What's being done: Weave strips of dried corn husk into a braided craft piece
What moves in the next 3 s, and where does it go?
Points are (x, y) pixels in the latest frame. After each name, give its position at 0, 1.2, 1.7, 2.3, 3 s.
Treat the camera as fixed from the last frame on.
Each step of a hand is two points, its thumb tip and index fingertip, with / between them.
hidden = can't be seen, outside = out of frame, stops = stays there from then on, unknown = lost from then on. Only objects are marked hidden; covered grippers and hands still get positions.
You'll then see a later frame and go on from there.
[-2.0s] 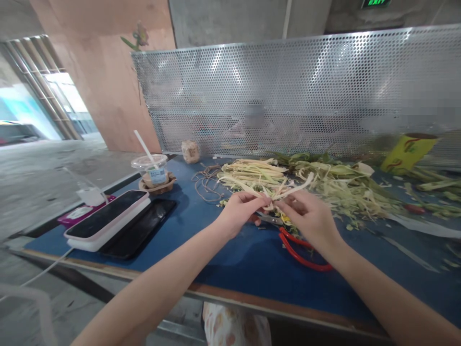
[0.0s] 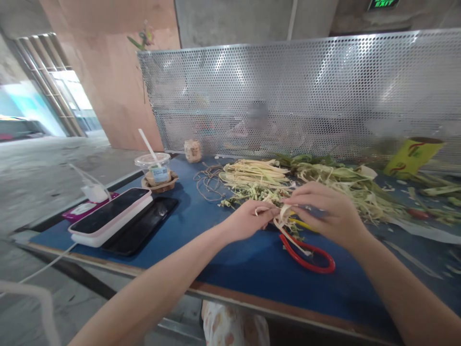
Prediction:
braided corn husk piece: (279, 213) (276, 215) (279, 205) (285, 199) (288, 200)
left hand: (281, 209)/(277, 224) (283, 202)/(279, 217) (276, 196)/(277, 207) (279, 199)/(264, 181) (291, 213)/(277, 204)
right hand: (296, 205)/(284, 205) (290, 218)/(278, 216) (276, 217)/(277, 202) (282, 200)/(284, 199) (293, 192)/(294, 192)

